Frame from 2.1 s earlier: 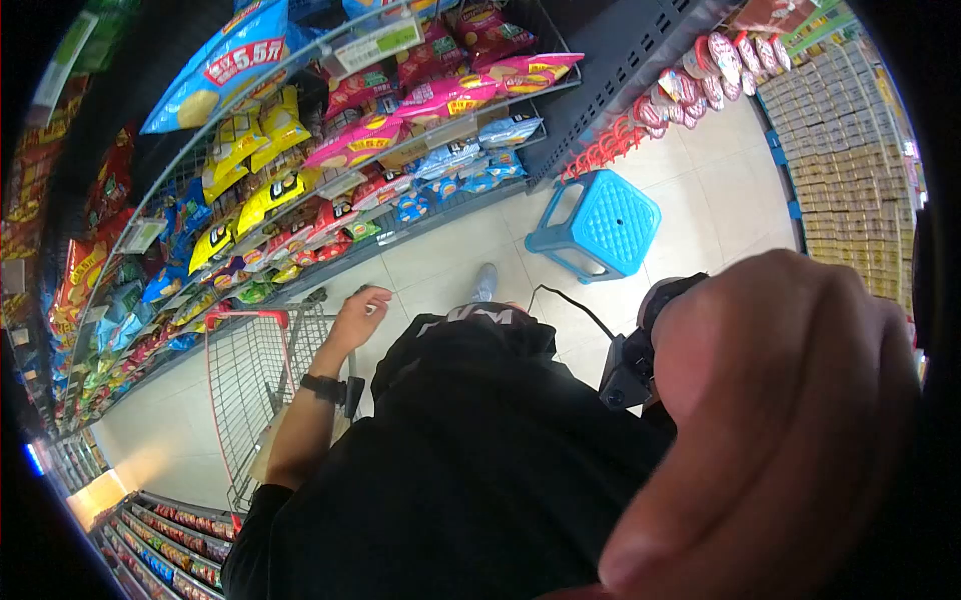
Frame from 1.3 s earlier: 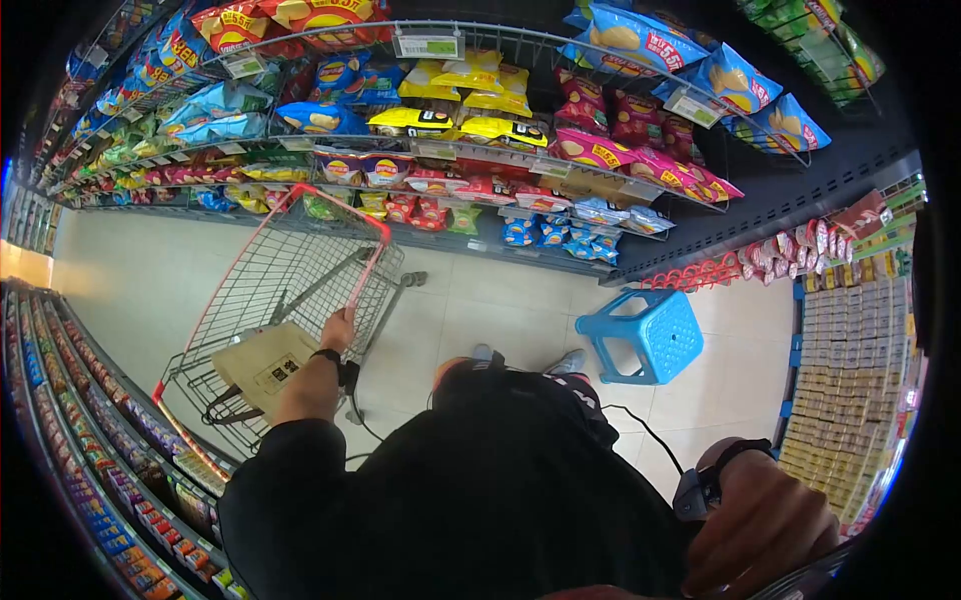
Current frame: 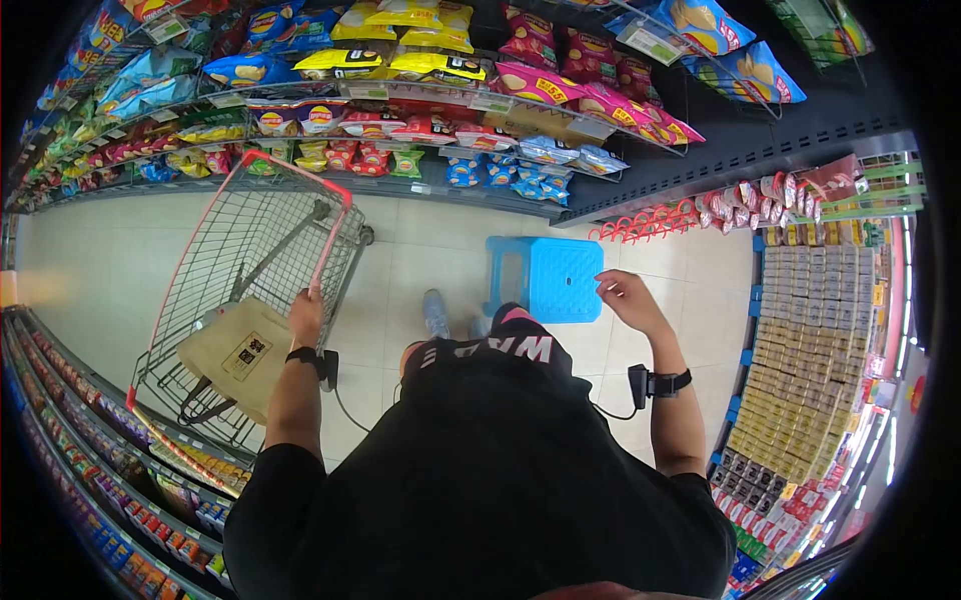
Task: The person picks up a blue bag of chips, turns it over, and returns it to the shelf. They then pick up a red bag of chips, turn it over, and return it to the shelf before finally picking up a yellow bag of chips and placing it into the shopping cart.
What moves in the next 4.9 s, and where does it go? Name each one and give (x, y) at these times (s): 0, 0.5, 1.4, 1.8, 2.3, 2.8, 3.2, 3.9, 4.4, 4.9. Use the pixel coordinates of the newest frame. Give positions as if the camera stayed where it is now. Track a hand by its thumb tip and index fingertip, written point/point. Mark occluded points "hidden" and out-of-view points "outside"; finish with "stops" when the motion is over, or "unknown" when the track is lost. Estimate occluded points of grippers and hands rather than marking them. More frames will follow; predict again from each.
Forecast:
wire shopping cart with red trim: (248, 300) (300, 263) (227, 244) (254, 254) (297, 257) stops
blue plastic stool: (548, 280) (555, 272) (441, 288) (441, 248) hidden hidden hidden hidden hidden hidden
blue striped Lay's chip bag: (548, 150) (548, 150) (548, 150) (548, 150) (548, 150) (547, 150) (548, 147) (505, 191) (490, 196) (486, 199)
left hand: (316, 283)/(311, 295) (313, 277)/(309, 294) (248, 254)/(243, 263) (246, 258)/(238, 264) (329, 216)/(325, 204) (486, 191)/(493, 185) (453, 212)/(460, 205) (467, 180)/(483, 144) (477, 203)/(476, 183) (477, 207)/(470, 181)
right hand: (604, 294)/(597, 280) (582, 257)/(603, 236) (516, 302)/(527, 298) (532, 244)/(539, 252) (490, 229)/(492, 229) (559, 162)/(564, 149) (569, 160)/(572, 156) (554, 180)/(554, 172) (518, 198)/(509, 181) (498, 204)/(498, 192)

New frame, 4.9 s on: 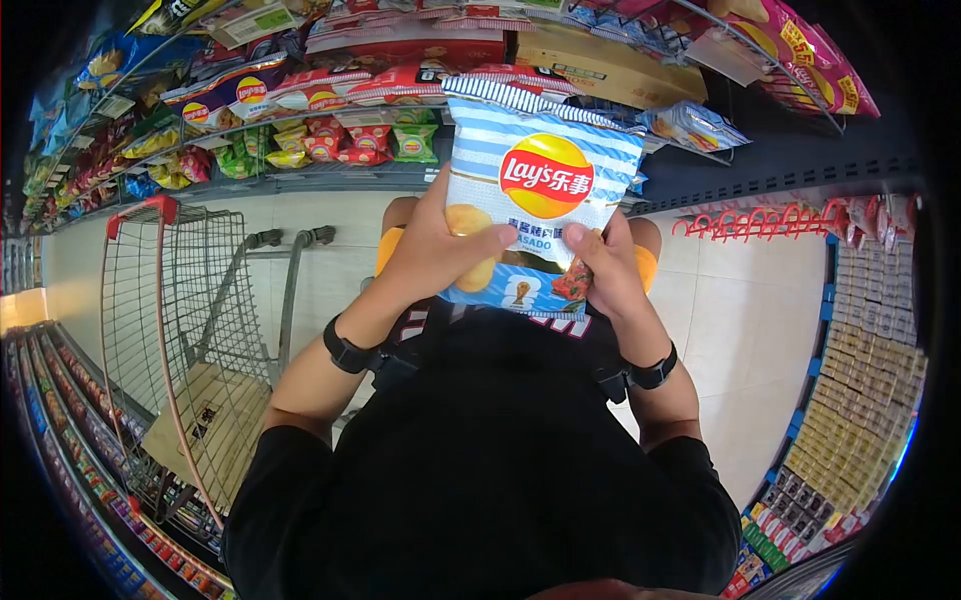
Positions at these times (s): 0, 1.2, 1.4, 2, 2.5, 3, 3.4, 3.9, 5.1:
blue striped Lay's chip bag: (533, 202) (529, 226) (529, 233) (525, 213) (508, 170) (502, 169) (496, 171) (502, 123) (643, 96)
left hand: (512, 236)/(494, 168) (487, 265)/(476, 196) (490, 279)/(481, 209) (487, 251)/(486, 193) (482, 167)/(470, 142) (481, 170)/(467, 142) (476, 175)/(462, 144) (514, 195)/(475, 119) (527, 77)/(530, 73)
right hand: (565, 226)/(561, 190) (579, 258)/(586, 166) (575, 282)/(573, 182) (568, 211)/(558, 168) (547, 172)/(525, 168) (534, 205)/(523, 174) (533, 200)/(520, 175) (524, 227)/(543, 158) (674, 139)/(688, 121)

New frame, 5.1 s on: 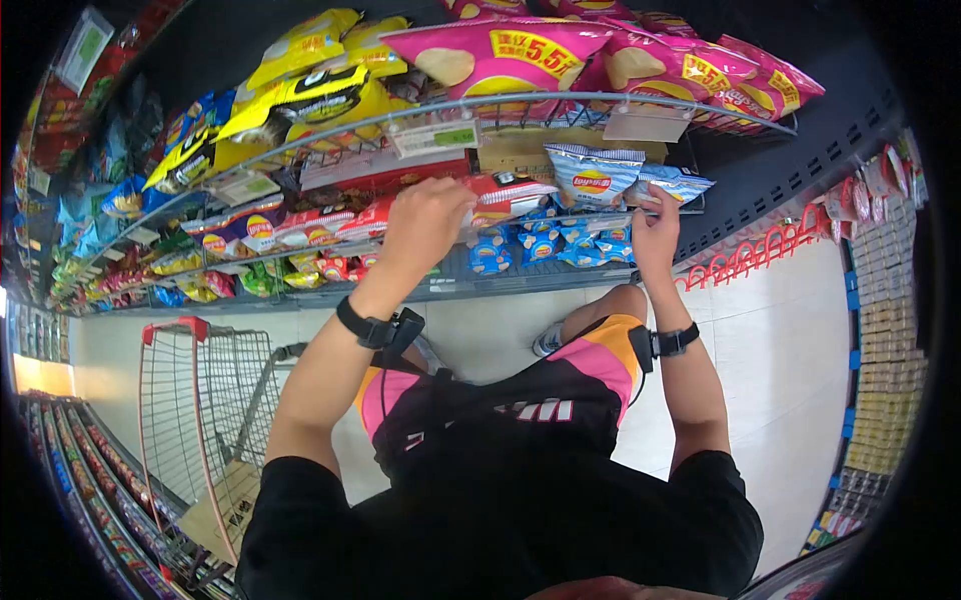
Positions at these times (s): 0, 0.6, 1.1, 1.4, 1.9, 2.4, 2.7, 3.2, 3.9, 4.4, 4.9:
red and white Lay's chip bag: (503, 198) (444, 318) (433, 317) (447, 305) (412, 294) (454, 326) (447, 321) (455, 316) (457, 272) (484, 248) (500, 202)
red and white Lay's chip bag: (368, 222) (368, 222) (368, 222) (368, 222) (368, 222) (368, 222) (368, 222) (368, 222) (368, 222) (368, 222) (387, 212)
left hand: (468, 207)/(470, 203) (435, 303)/(398, 234) (445, 321)/(432, 283) (441, 311)/(416, 271) (454, 317)/(424, 272) (461, 358)/(455, 304) (449, 336)/(449, 298) (449, 305)/(440, 282) (471, 288)/(448, 256) (468, 280)/(453, 214) (392, 230)/(394, 206)
right hand: (630, 213)/(641, 190) (497, 299)/(502, 264) (484, 319)/(481, 292) (494, 306)/(497, 282) (485, 343)/(489, 273) (512, 305)/(517, 272) (511, 308)/(508, 272) (491, 298)/(490, 290) (481, 349)/(475, 296) (529, 247)/(533, 215) (542, 206)/(550, 177)

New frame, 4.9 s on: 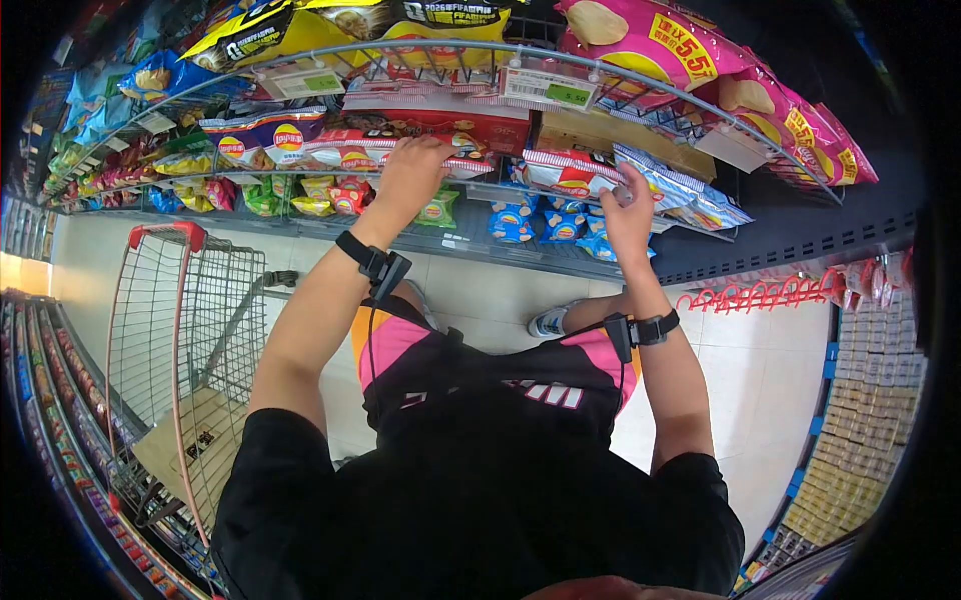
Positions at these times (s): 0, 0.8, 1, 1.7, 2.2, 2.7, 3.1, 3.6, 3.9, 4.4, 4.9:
red and white Lay's chip bag: (447, 151) (497, 274) (517, 246) (507, 268) (478, 229) (491, 271) (486, 272) (507, 218) (452, 205) (452, 157) (436, 165)
left hand: (445, 172)/(454, 146) (475, 254)/(499, 215) (475, 241)/(426, 153) (489, 264)/(477, 228) (500, 280)/(468, 219) (474, 271)/(475, 240) (464, 243)/(476, 232) (485, 268)/(464, 206) (458, 228)/(437, 182) (395, 169)/(393, 118) (332, 143)/(336, 132)
right hand: (606, 190)/(620, 165) (497, 290)/(506, 231) (533, 262)/(539, 224) (531, 283)/(538, 253) (505, 293)/(523, 227) (535, 274)/(533, 237) (520, 260)/(515, 251) (509, 254)/(529, 216) (492, 255)/(520, 192) (496, 180)/(502, 167) (510, 185)/(524, 148)

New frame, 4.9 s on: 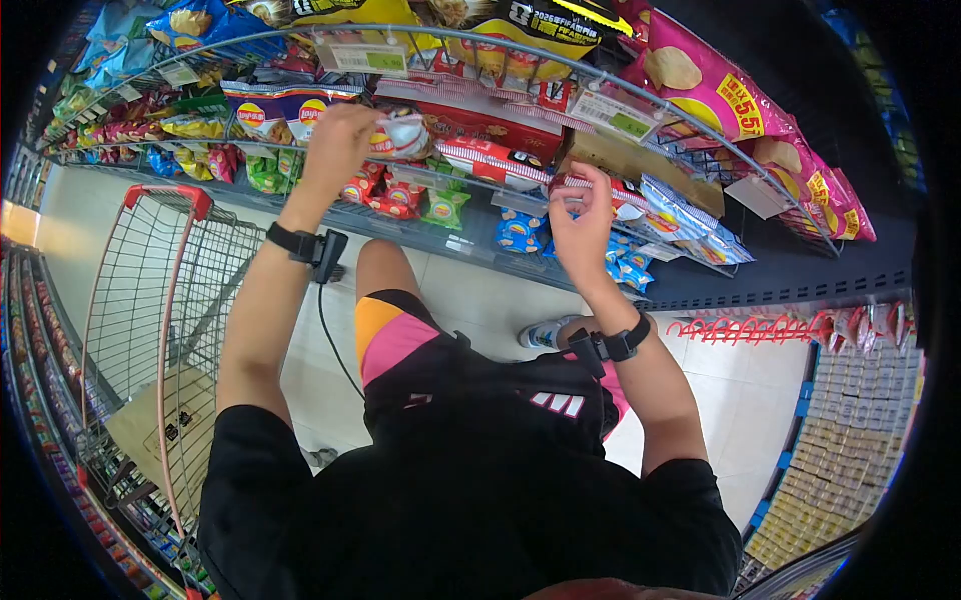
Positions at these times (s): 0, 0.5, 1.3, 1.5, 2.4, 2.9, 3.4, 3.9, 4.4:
red and white Lay's chip bag: (390, 136) (407, 253) (553, 275) (573, 244) (522, 270) (505, 221) (435, 212) (351, 131) (410, 138)
left hand: (374, 127)/(380, 116) (385, 197)/(399, 187) (527, 285)/(510, 236) (531, 303)/(519, 243) (507, 268)/(496, 236) (517, 282)/(493, 221) (400, 224)/(386, 175) (322, 112)/(327, 109) (379, 147)/(374, 143)
right hand: (550, 199)/(569, 165) (466, 320)/(488, 210) (571, 296)/(572, 264) (567, 282)/(581, 250) (559, 274)/(552, 261) (516, 301)/(528, 253) (475, 251)/(479, 221) (468, 212)/(465, 178) (712, 257)/(721, 239)

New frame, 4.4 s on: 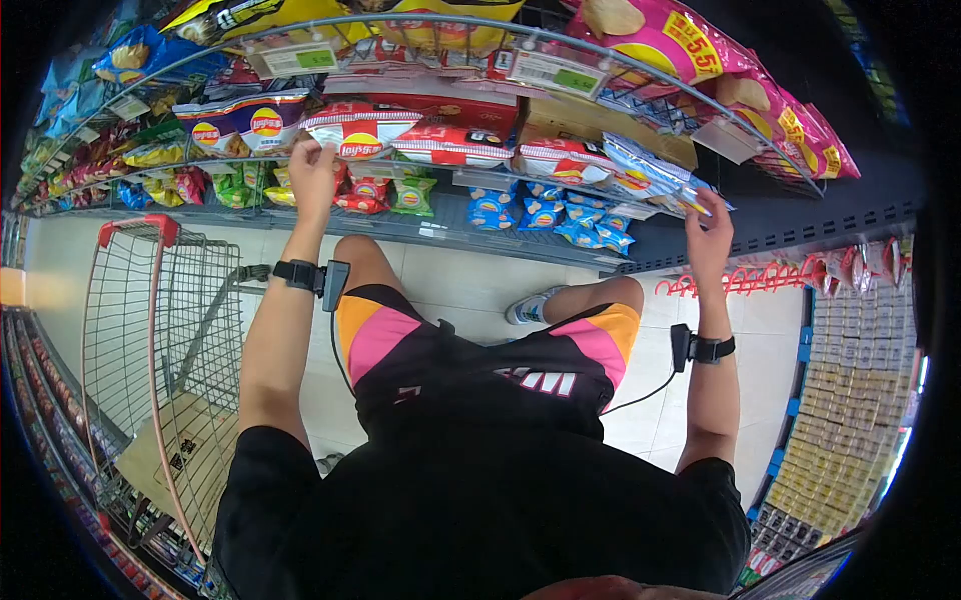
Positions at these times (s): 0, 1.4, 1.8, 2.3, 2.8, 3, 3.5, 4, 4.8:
blue striped Lay's chip bag: (697, 196) (573, 281) (497, 263) (504, 266) (513, 229) (472, 235) (505, 263) (488, 268) (474, 247)
left hand: (330, 144)/(325, 141) (559, 318)/(546, 225) (484, 266)/(465, 222) (491, 268)/(473, 224) (505, 282)/(480, 223) (479, 258)/(456, 222) (491, 285)/(472, 235) (469, 247)/(472, 240) (477, 273)/(453, 224)
right hand: (688, 209)/(696, 189) (614, 269)/(616, 254) (550, 279)/(542, 232) (535, 272)/(528, 252) (521, 277)/(532, 230) (518, 294)/(534, 228) (542, 256)/(537, 236) (513, 272)/(503, 260) (510, 319)/(517, 245)

